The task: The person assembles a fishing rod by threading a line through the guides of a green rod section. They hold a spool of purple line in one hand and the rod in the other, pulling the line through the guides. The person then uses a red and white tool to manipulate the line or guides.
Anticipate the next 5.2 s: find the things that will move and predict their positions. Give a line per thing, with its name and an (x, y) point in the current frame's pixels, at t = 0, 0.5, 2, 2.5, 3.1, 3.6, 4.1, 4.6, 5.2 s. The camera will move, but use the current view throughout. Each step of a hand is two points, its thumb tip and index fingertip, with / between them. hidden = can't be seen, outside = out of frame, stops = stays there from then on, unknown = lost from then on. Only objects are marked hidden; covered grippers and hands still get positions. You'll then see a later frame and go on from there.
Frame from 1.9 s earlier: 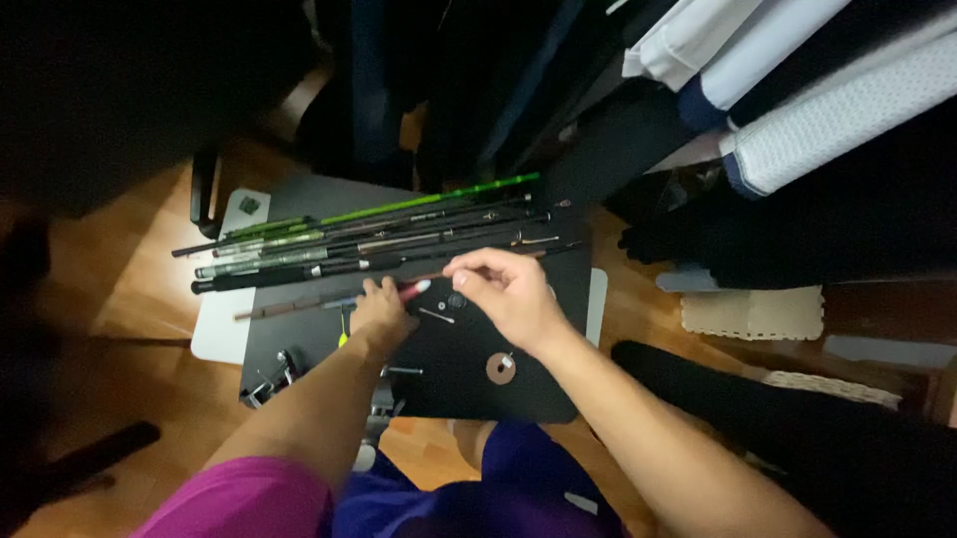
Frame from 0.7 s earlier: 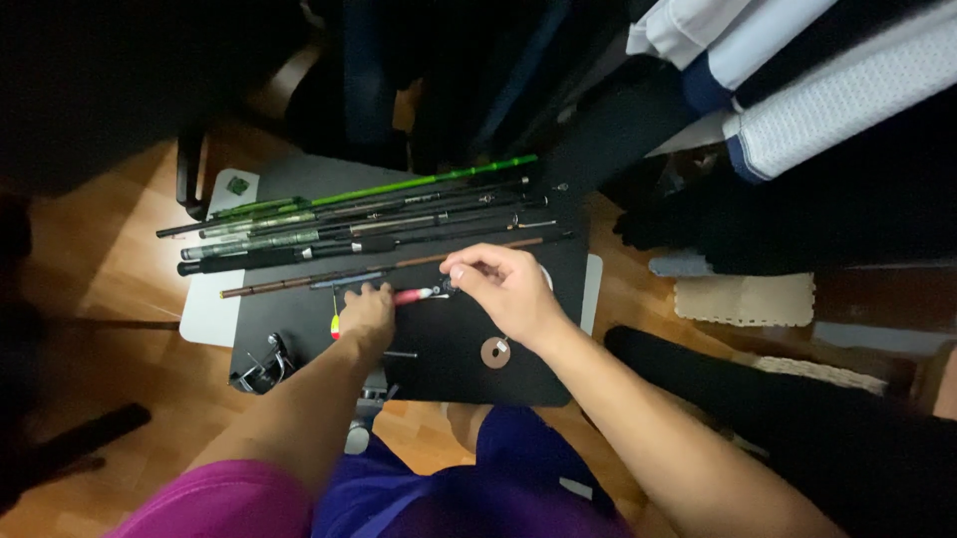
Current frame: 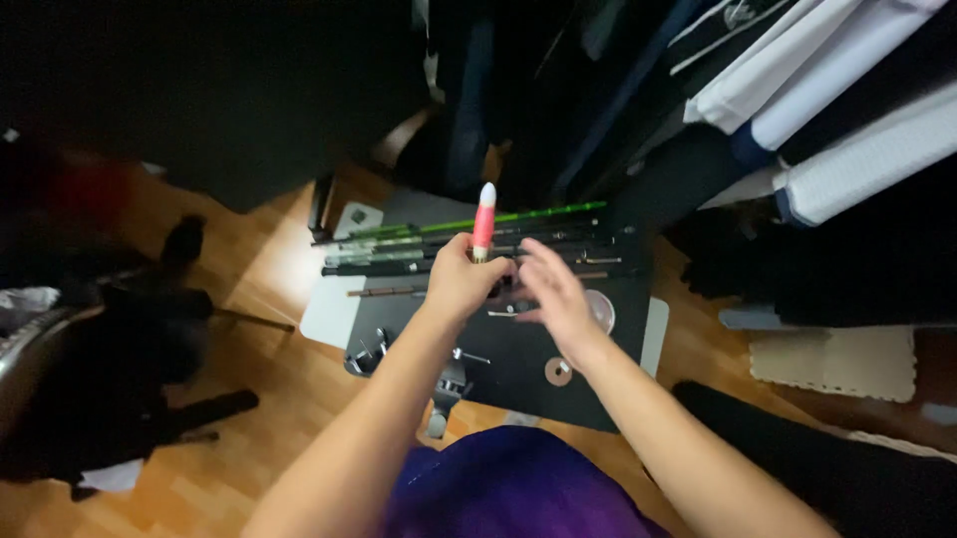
pink and white pen-shaped tool with yellow end: (483, 233) (468, 247) (465, 247) (444, 230) (438, 235) (454, 239) (437, 251) (470, 259) (443, 257)
purple reel spool with line: hidden (533, 266) (507, 316) (545, 263) (554, 251) (586, 237) (562, 243) (533, 250) (552, 231)
left hand: (508, 265)/(489, 251) (480, 255)/(485, 264) (486, 258)/(473, 263) (463, 239)/(454, 240) (461, 246)/(458, 252) (481, 245)/(468, 255) (471, 254)/(460, 258) (507, 242)/(509, 272) (479, 246)/(484, 267)
right hand: (525, 270)/(525, 243) (532, 283)/(543, 232) (506, 338)/(493, 292) (529, 286)/(539, 259) (548, 271)/(553, 239) (582, 234)/(580, 222) (569, 242)/(546, 235) (555, 273)/(517, 238) (545, 259)/(551, 215)

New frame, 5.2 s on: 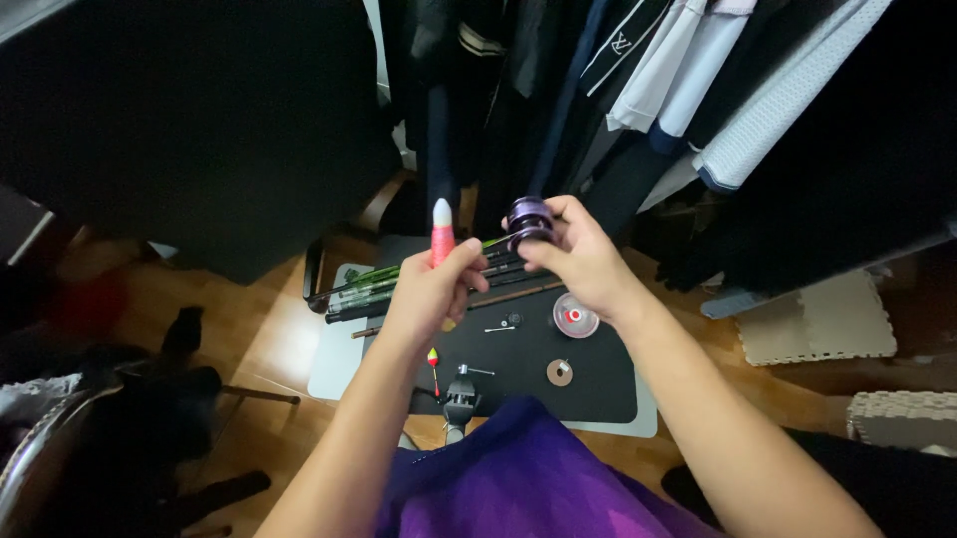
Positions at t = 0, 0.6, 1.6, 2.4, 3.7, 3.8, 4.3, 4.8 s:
pink and white pen-shaped tool with yellow end: (443, 251) (455, 240) (467, 249) (469, 230) (415, 261) (417, 258) (421, 264) (414, 278)
purple reel spool with line: (529, 224) (511, 240) (512, 233) (504, 228) (575, 225) (586, 222) (601, 207) (588, 215)
left hand: (472, 243)/(482, 265) (488, 232)/(491, 257) (487, 238)/(504, 276) (489, 223)/(500, 241) (443, 236)/(435, 256) (440, 235)/(439, 256) (449, 247)/(443, 268) (443, 259)/(450, 266)
right hand: (526, 246)/(527, 213) (502, 270)/(525, 201) (518, 242)/(509, 214) (508, 246)/(509, 223) (584, 233)/(575, 209) (593, 234)/(582, 210) (628, 197)/(588, 215) (589, 227)/(590, 219)

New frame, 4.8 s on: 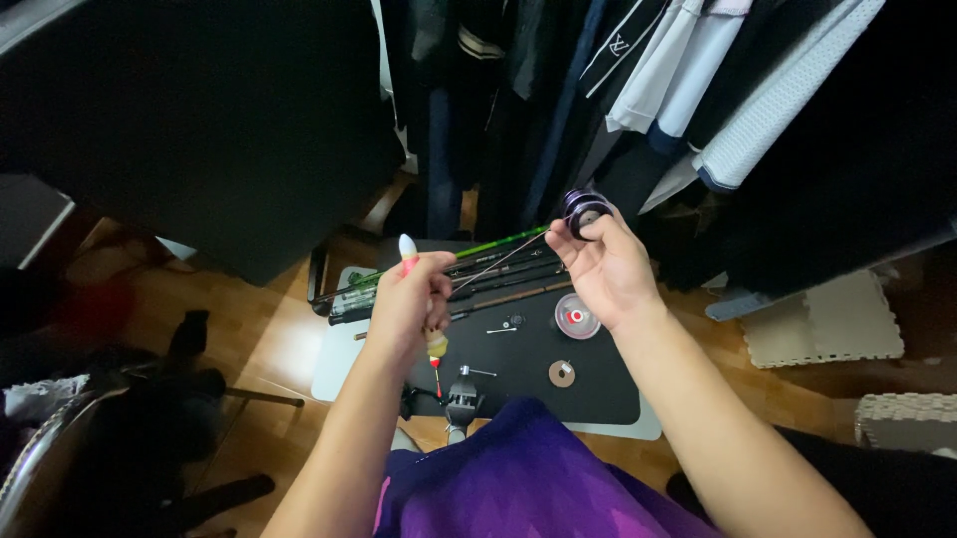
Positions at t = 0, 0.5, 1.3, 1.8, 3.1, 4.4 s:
pink and white pen-shaped tool with yellow end: (414, 276) (407, 273) (410, 276) (408, 274) (400, 267) (443, 278)
purple reel spool with line: (586, 214) (571, 210) (578, 228) (567, 238) (560, 255) (543, 215)
left hand: (443, 258)/(450, 265) (434, 254)/(442, 258) (437, 259)/(445, 263) (435, 259)/(446, 262) (427, 247)/(436, 250) (470, 262)/(477, 270)
right hand: (587, 225)/(588, 218) (603, 193)/(563, 192) (573, 234)/(571, 196) (571, 236)/(576, 210) (554, 257)/(549, 223) (562, 208)/(539, 229)

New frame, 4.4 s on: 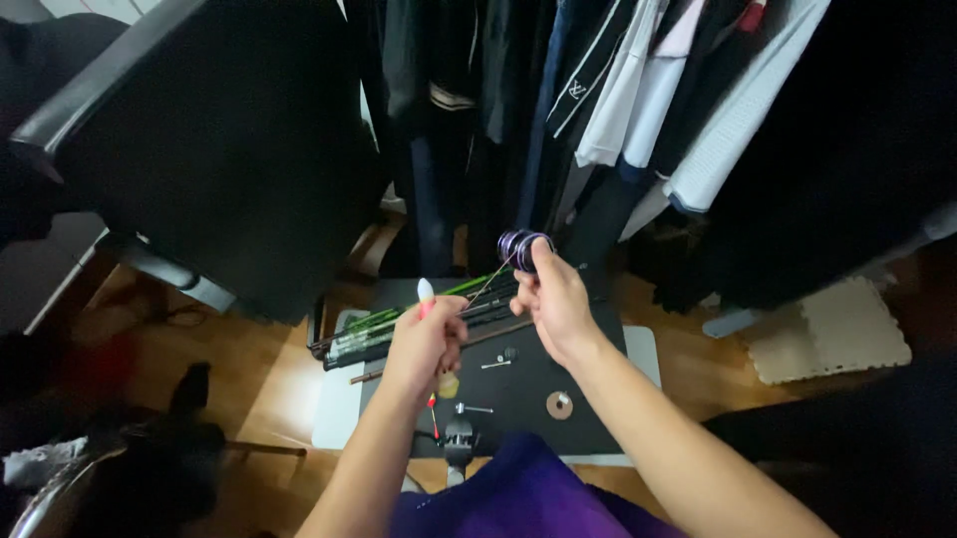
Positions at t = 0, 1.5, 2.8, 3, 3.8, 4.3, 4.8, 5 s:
pink and white pen-shaped tool with yellow end: (431, 318) (460, 310) (423, 308) (421, 309) (404, 316) (395, 319) (401, 325) (404, 325)
purple reel spool with line: (523, 251) (510, 254) (523, 249) (520, 249) (526, 266) (526, 272) (523, 265) (526, 260)
left hand: (456, 301)/(464, 308) (492, 300)/(491, 302) (455, 293)/(455, 305) (452, 292)/(447, 314) (429, 295)/(426, 315) (417, 303)/(417, 321) (412, 286)/(411, 305) (391, 279)/(417, 297)
right hand: (541, 244)/(522, 265) (519, 253)/(513, 209) (522, 259)/(519, 232) (528, 241)/(514, 238) (531, 260)/(512, 250) (518, 277)/(511, 248) (524, 280)/(519, 247) (530, 257)/(520, 249)

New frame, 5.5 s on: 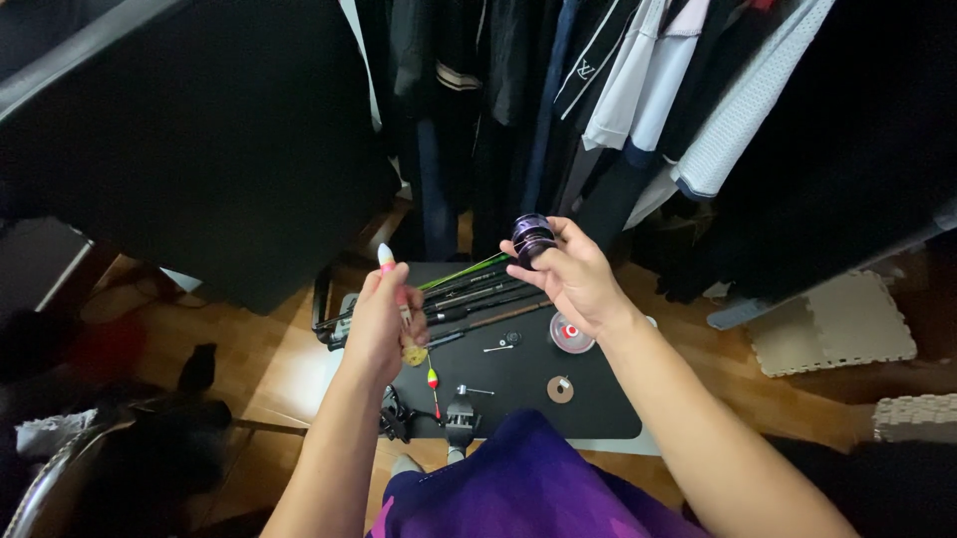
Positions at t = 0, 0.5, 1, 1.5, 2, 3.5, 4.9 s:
pink and white pen-shaped tool with yellow end: (398, 296) (440, 309) (465, 315) (457, 311) (453, 313) (509, 317) (577, 285)
purple reel spool with line: (534, 241) (529, 210) (508, 220) (481, 238) (459, 247) (438, 260) (456, 320)
left hand: (399, 266)/(402, 276) (422, 274)/(430, 277) (461, 286)/(447, 264) (469, 264)/(480, 245) (442, 248)/(456, 262) (421, 228)/(439, 238) (450, 291)/(464, 313)
right hand: (536, 258)/(533, 221) (554, 214)/(514, 214) (522, 219)/(476, 228) (502, 229)/(479, 266) (499, 260)/(488, 284) (510, 310)/(501, 312) (553, 271)/(556, 275)

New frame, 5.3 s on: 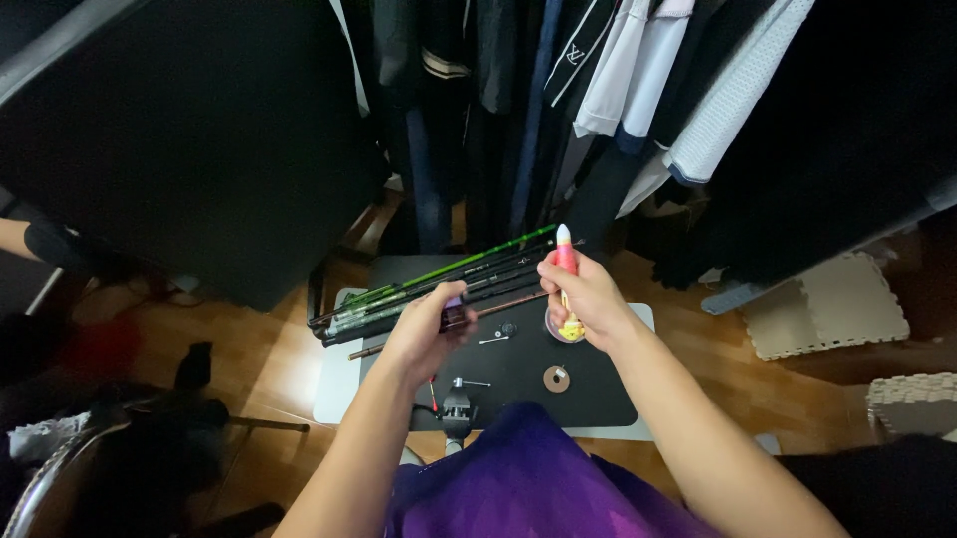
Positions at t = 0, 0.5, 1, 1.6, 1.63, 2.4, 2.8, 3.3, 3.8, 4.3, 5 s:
pink and white pen-shaped tool with yellow end: (567, 276) (568, 278) (561, 280) (549, 288) (549, 288) (547, 295) (549, 295) (560, 293) (561, 289) (565, 271) (570, 268)
purple reel spool with line: (452, 312) (453, 312) (457, 317) (463, 321) (462, 319) (448, 316) (447, 314) (433, 313) (418, 319) stops
left hand: (457, 285)/(463, 299) (453, 284)/(462, 299) (462, 288)/(467, 299) (466, 293)/(474, 300) (467, 293)/(474, 300) (469, 300)/(469, 303) (443, 288)/(454, 297) (455, 296)/(453, 300) (427, 297)/(432, 304) (418, 289)/(429, 298) (419, 291)/(421, 299)
right hand: (543, 265)/(548, 269) (542, 267)/(549, 273) (534, 272)/(539, 277) (524, 280)/(527, 288) (526, 278)/(528, 286) (542, 265)/(524, 278) (542, 263)/(523, 281) (547, 264)/(536, 285) (560, 274)/(540, 285) (568, 260)/(554, 272) (565, 263)/(560, 268)

